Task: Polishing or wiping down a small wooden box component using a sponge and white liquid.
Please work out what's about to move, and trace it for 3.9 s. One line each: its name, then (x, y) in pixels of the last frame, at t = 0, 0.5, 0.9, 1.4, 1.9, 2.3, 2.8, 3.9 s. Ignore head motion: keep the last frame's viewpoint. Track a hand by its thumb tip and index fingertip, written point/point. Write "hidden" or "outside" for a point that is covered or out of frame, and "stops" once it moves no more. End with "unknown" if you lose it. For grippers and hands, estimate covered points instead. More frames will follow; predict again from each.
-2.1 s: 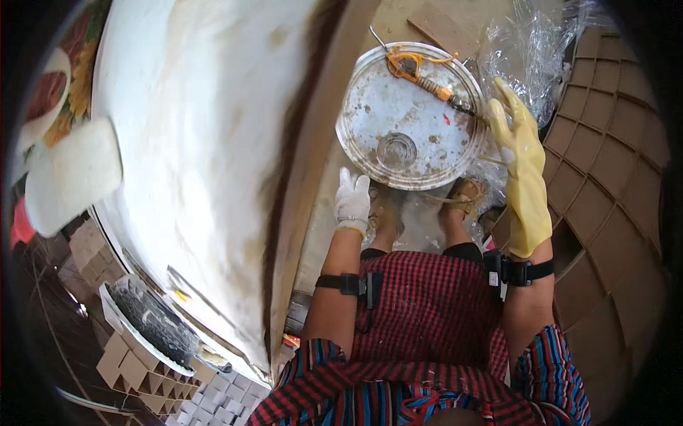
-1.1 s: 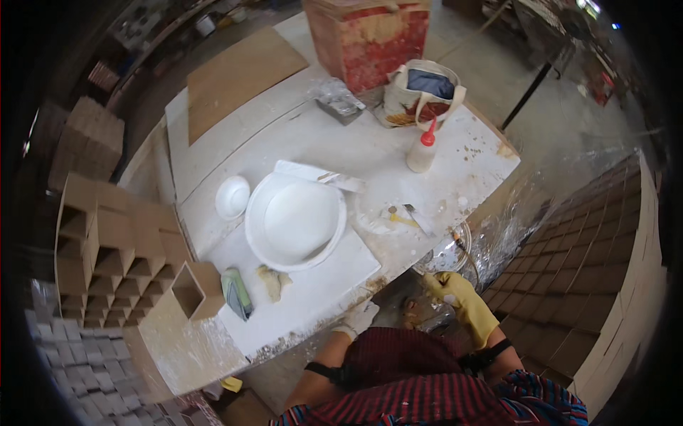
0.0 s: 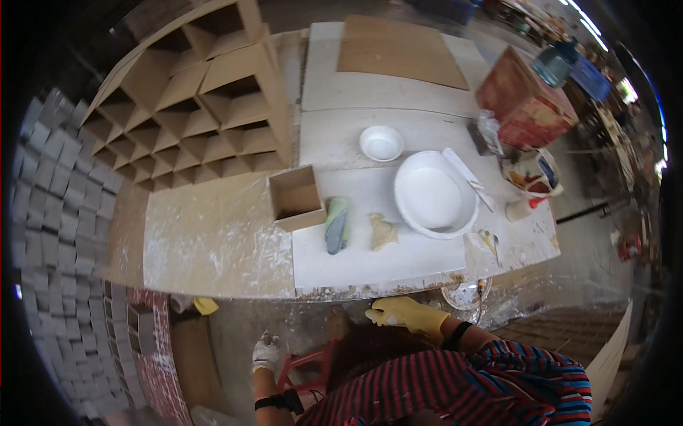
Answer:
small dirty bucket: hidden hidden hidden hidden (301, 232) (301, 232) (301, 232) (312, 214)
left hand: (275, 339)/(271, 334) (302, 341)/(291, 334) (288, 326)/(281, 319) (284, 304)/(278, 301) (280, 281)/(276, 277) (282, 265)/(277, 259) (291, 258)/(286, 250) (287, 253)/(283, 247)
right hand: (371, 314)/(378, 317) (372, 316)/(381, 317) (351, 307)/(355, 308) (318, 293)/(324, 295) (316, 272)/(317, 270) (323, 242)/(324, 237) (338, 216)/(338, 208) (338, 185)/(336, 183)

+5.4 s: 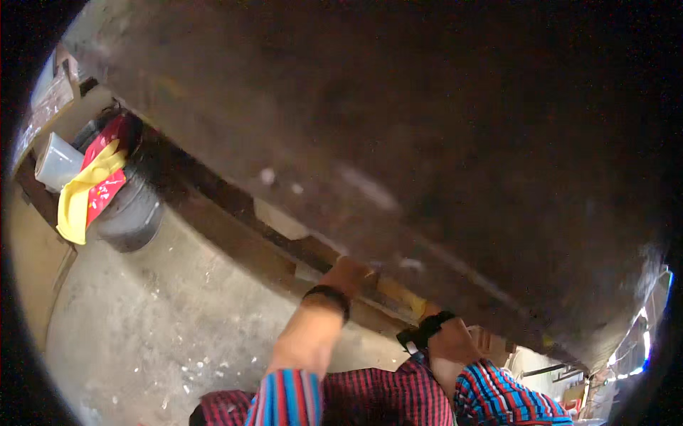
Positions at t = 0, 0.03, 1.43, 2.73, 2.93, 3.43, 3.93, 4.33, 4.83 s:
white cloth rag: hidden hidden hidden hidden hidden hidden hidden (365, 224) (384, 232)
round white bucket lid: hidden hidden (401, 205) (402, 233) stops
small dirty bucket: hidden hidden (364, 244) (378, 229) (350, 238) (359, 237) (362, 235) (356, 242) (367, 238)
left hand: (367, 253)/(367, 231) (370, 256)/(371, 234) (348, 296)/(354, 273) (370, 289)/(382, 264) (344, 295)/(354, 272) (349, 299)/(360, 280) (350, 297)/(361, 277) (354, 295)/(359, 271) (356, 289)/(360, 270)
right hand: (397, 234)/(405, 219) (400, 237)/(408, 222) (402, 248)/(413, 222) (377, 236)/(374, 229) (345, 240)/(346, 233) (356, 251)/(355, 242) (357, 233)/(360, 230) (384, 230)/(385, 223) (388, 230)/(389, 221)

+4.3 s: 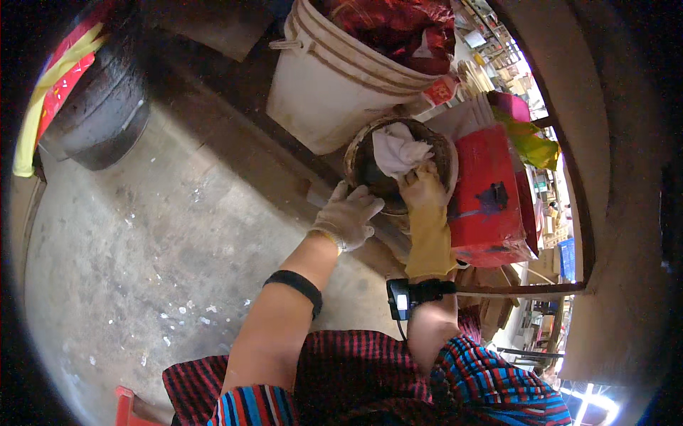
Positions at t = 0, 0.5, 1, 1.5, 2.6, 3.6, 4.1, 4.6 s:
white cloth rag: (399, 149) (419, 164) (394, 170) (376, 189) (380, 185) (451, 200) (445, 211) (437, 202)
round white bucket lid: (452, 165) (452, 165) (452, 165) (452, 165) (452, 165) (452, 165) (451, 185) (463, 132)
small dirty bucket: (395, 168) (406, 166) (403, 163) (403, 163) (403, 163) (405, 164) (403, 165) (408, 155)
left hand: (374, 229)/(384, 201) (378, 223)/(385, 200) (375, 205)/(385, 199) (378, 203)/(370, 196) (384, 205)/(383, 192) (369, 227)/(387, 198) (365, 212)/(362, 170) (385, 208)/(381, 167)
right hand: (421, 161)/(421, 154) (426, 162)/(426, 152) (411, 193)/(412, 185) (448, 173)/(448, 161) (404, 189)/(400, 184) (469, 153)/(471, 150) (461, 178)/(465, 183) (453, 158)/(465, 167)

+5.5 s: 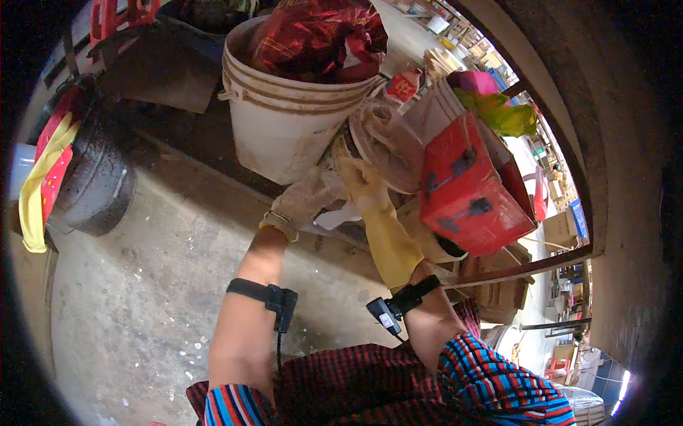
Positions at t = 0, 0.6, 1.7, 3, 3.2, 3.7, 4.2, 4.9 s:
small open wooden box: hidden hidden (472, 123) (472, 123) (472, 123) (447, 113) (444, 87) (426, 97)
white cloth rag: (338, 216) (271, 224) (200, 396) (562, 217) (552, 218) (554, 228) (542, 236) (535, 229)
left hand: (333, 189)/(331, 169) (278, 212)/(281, 203) (190, 367)/(194, 338) (403, 246)/(356, 184) (481, 178)/(429, 143) (458, 142)/(442, 118) (442, 16)/(411, 17) (425, 41)/(401, 34)
right hand: (340, 171)/(339, 164) (327, 197)/(322, 182) (218, 386)/(190, 359) (546, 222)/(544, 221) (536, 224)/(534, 223) (540, 237)/(537, 233) (526, 243)/(525, 237) (522, 245)/(520, 236)

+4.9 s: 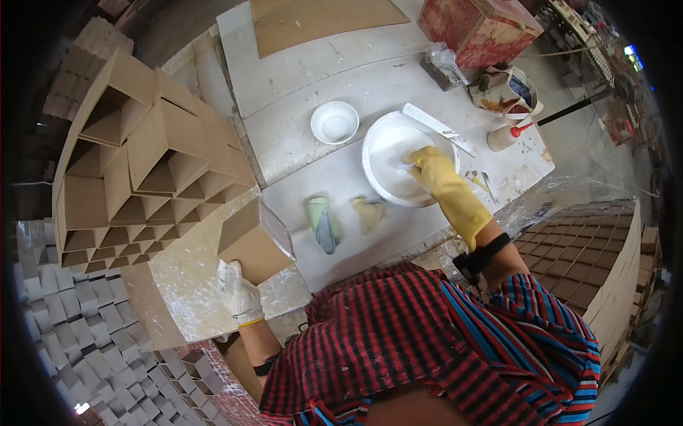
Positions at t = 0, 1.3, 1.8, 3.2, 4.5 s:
small open wooden box: (256, 241) (265, 244) (262, 249) (282, 219) (269, 209)
green sanding sponge: (323, 222) (323, 222) (323, 222) (321, 199) (272, 245)
white cloth rag: (403, 162) (415, 190) (418, 194) stops
left hand: (235, 262)/(228, 250) (246, 263)/(239, 250) (245, 267)/(240, 254) (292, 247)/(287, 233) (240, 214)/(260, 196)
right hand: (412, 168)/(407, 159) (434, 197)/(418, 189) (432, 207)/(429, 205) (325, 214)/(305, 183) (274, 239)/(267, 216)

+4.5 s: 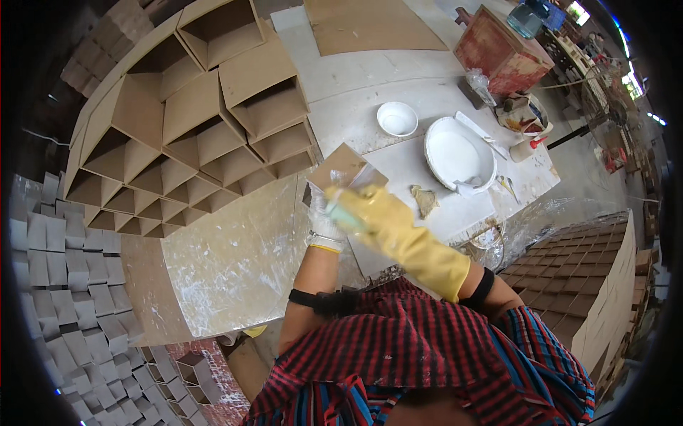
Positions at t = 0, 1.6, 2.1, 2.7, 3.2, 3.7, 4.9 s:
small open wooden box: (346, 179) (340, 173) (339, 187) (342, 197) (359, 198) (356, 197) (330, 167)
green sanding sponge: (346, 214) (336, 235) (337, 212) (367, 164) (374, 147) (379, 117) (357, 209)
left hand: (314, 180)/(338, 166) (331, 193)/(346, 177) (356, 197)/(361, 179) (351, 200)/(350, 178) (360, 200)/(351, 175) (319, 194)/(336, 177) (315, 178)/(329, 160)
right hand: (356, 204)/(350, 181) (346, 205)/(321, 188) (359, 210)/(319, 196) (373, 189)/(347, 163) (378, 171)/(354, 134) (372, 135)/(357, 95) (371, 213)/(346, 189)

